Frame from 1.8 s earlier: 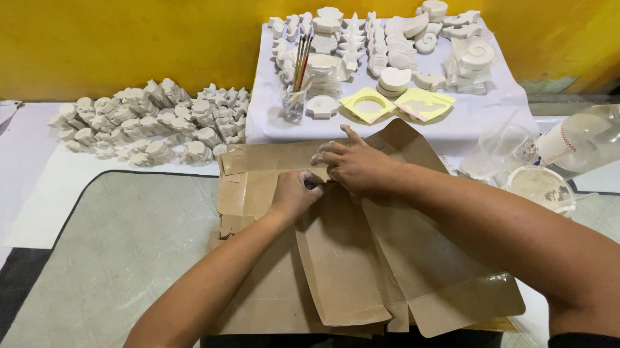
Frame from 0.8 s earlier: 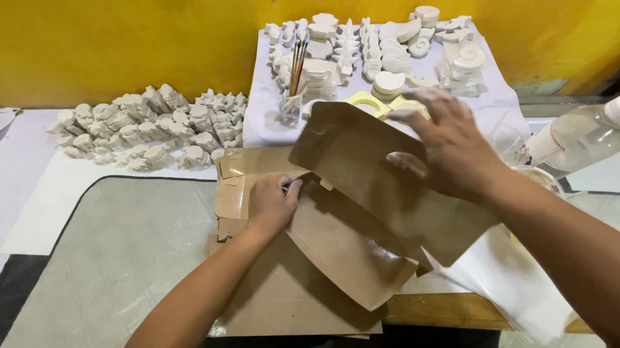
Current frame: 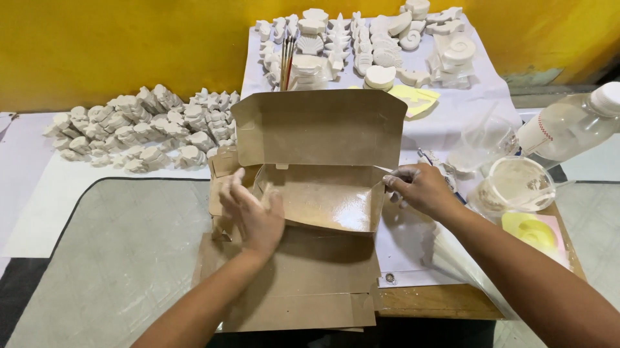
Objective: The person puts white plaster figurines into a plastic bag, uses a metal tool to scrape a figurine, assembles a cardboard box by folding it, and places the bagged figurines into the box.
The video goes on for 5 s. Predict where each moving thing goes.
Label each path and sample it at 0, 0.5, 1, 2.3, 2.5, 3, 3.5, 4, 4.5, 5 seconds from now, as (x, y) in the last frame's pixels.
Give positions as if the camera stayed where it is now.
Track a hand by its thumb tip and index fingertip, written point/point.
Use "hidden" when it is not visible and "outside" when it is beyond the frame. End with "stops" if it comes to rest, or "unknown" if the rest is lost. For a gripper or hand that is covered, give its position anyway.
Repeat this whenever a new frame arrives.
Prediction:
brown cardboard box with hinged lid: (320, 164) (315, 167) (317, 168) (315, 173) (316, 172) (313, 174) (310, 184) (308, 188) (309, 191) (328, 185)
left hand: (276, 190)/(244, 167) (377, 207)/(365, 218) (364, 199)/(365, 206) (371, 203)/(372, 208) (385, 213)/(374, 220) (370, 221)/(362, 235) (369, 222)/(363, 226) (383, 224)/(364, 227) (376, 221)/(361, 217) (261, 205)/(245, 202)
right hand: (388, 183)/(386, 187) (383, 185)/(383, 187) (382, 182)/(382, 194) (375, 182)/(376, 195) (372, 183)/(377, 196) (374, 186)/(376, 200) (376, 193)/(377, 207) (374, 200)/(371, 207) (368, 193)/(373, 195) (396, 169)/(381, 165)

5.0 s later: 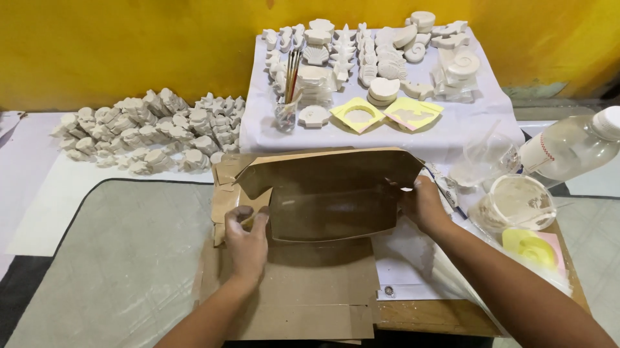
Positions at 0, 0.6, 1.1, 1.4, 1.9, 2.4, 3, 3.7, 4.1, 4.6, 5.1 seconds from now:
brown cardboard box with hinged lid: (332, 193) (314, 191) (312, 188) (311, 186) (309, 181) (312, 178) (319, 186) (311, 201) stops
left hand: (266, 212)/(249, 209) (269, 188)/(262, 187) (265, 187)/(257, 183) (256, 182)/(254, 181) (265, 190)/(251, 184) (267, 211)/(265, 203) (250, 186)/(237, 166) (413, 177)/(389, 192) (382, 183)/(373, 184) (380, 185)/(368, 191) (364, 190)/(363, 192)
right hand: (401, 180)/(386, 175) (368, 175)/(365, 175) (359, 167)/(356, 163) (361, 168)/(356, 166) (361, 167)/(357, 163) (375, 149)/(371, 145) (384, 131)/(383, 129) (389, 174)/(389, 159) (390, 181)/(392, 168) (393, 180)/(386, 182) (384, 181)/(385, 180)

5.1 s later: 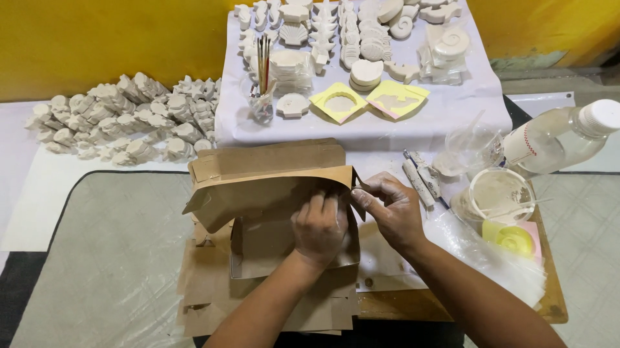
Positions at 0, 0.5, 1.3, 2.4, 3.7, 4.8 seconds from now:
brown cardboard box with hinged lid: (281, 217) (282, 215) (282, 218) (277, 217) (326, 202) (336, 205)
left hand: (335, 201)/(334, 203) (338, 199)/(335, 199) (345, 206)/(346, 213) (349, 214)/(346, 217) (259, 212)/(248, 198) (263, 224)/(258, 211)
right hand: (354, 194)/(355, 192) (347, 196)/(353, 192) (349, 192)/(351, 190) (350, 194)/(352, 190) (402, 156)/(413, 141) (287, 218)/(293, 222)

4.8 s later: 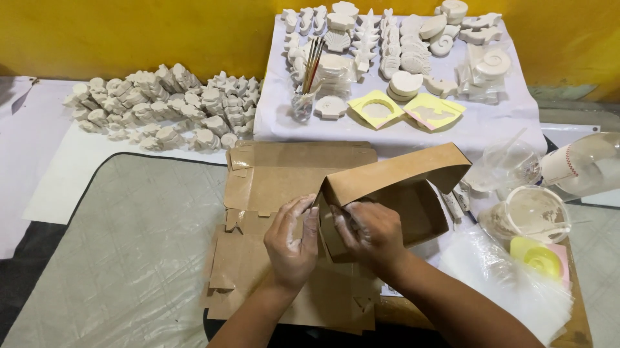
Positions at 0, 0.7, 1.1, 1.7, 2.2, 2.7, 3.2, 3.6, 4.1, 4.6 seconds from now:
brown cardboard box with hinged lid: (389, 201) (390, 193) (382, 190) (379, 191) (386, 196) stops
left hand: (316, 213)/(313, 200) (314, 205)/(321, 198) (322, 205)/(319, 202) (323, 208)/(309, 206) (320, 208)/(316, 203) (322, 211)/(316, 210) (320, 211)/(320, 208) (321, 217)/(314, 194) (326, 217)/(319, 197) (334, 208)/(314, 173)
right hand: (337, 210)/(344, 214) (333, 205)/(336, 209) (334, 212)/(332, 214) (329, 217)/(327, 215) (332, 218)/(328, 211) (331, 218)/(330, 215) (327, 216)/(331, 211) (327, 213)/(333, 194) (330, 210)/(329, 200) (336, 227)/(338, 197)

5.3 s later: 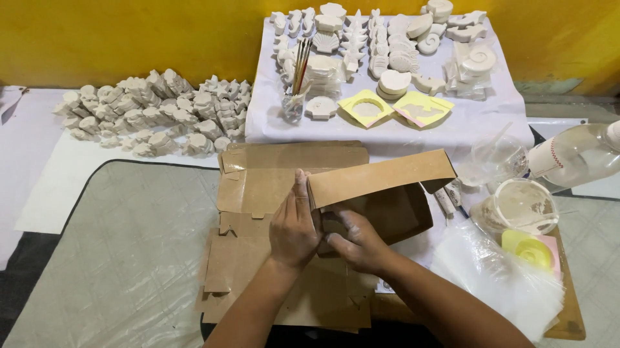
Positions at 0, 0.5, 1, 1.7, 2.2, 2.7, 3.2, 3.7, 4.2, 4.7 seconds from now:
brown cardboard box with hinged lid: (376, 200) (346, 193) (346, 193) (344, 192) (380, 211) (367, 208) (322, 179) (332, 187) stops
bagged white spiral shell figurine: (477, 60) (477, 60) (477, 60) (477, 60) (477, 60) (477, 60) (477, 60) (483, 57) (473, 44) (469, 46)
left hand: (306, 208)/(303, 172) (286, 189)/(276, 159) (300, 211)/(300, 211) (289, 199)/(279, 188) (343, 253)/(338, 263) (332, 254)/(330, 256) (268, 183)/(269, 173) (288, 201)/(282, 183) (284, 212)/(263, 185) (284, 215)/(268, 182)
right hand: (327, 234)/(317, 220) (368, 204)/(364, 205) (358, 230)/(363, 227) (357, 199)/(363, 187) (350, 203)/(353, 192) (341, 211)/(345, 201) (362, 211)/(361, 205) (455, 55)/(498, 26) (448, 61)/(503, 25) (449, 52)/(487, 51)

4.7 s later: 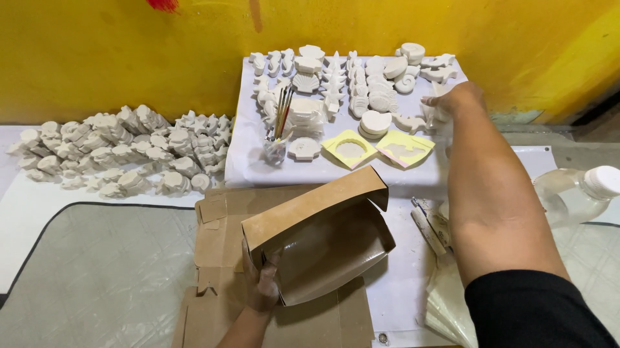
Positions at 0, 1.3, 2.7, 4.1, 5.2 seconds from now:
bagged white spiral shell figurine: (443, 99) (434, 79) (292, 284) (293, 271) (293, 271)
bagged white plaster figurine: hidden (443, 122) (443, 122) (434, 107) (337, 237)
left hand: (271, 269)/(253, 233) (271, 267)/(268, 235) (276, 260)/(266, 235) (268, 259)/(272, 245) (270, 258)/(271, 234)
right hand: (424, 102)/(458, 101) (429, 100)/(443, 63) (310, 272)/(319, 275) (433, 108)/(459, 104) (382, 253)/(321, 219)

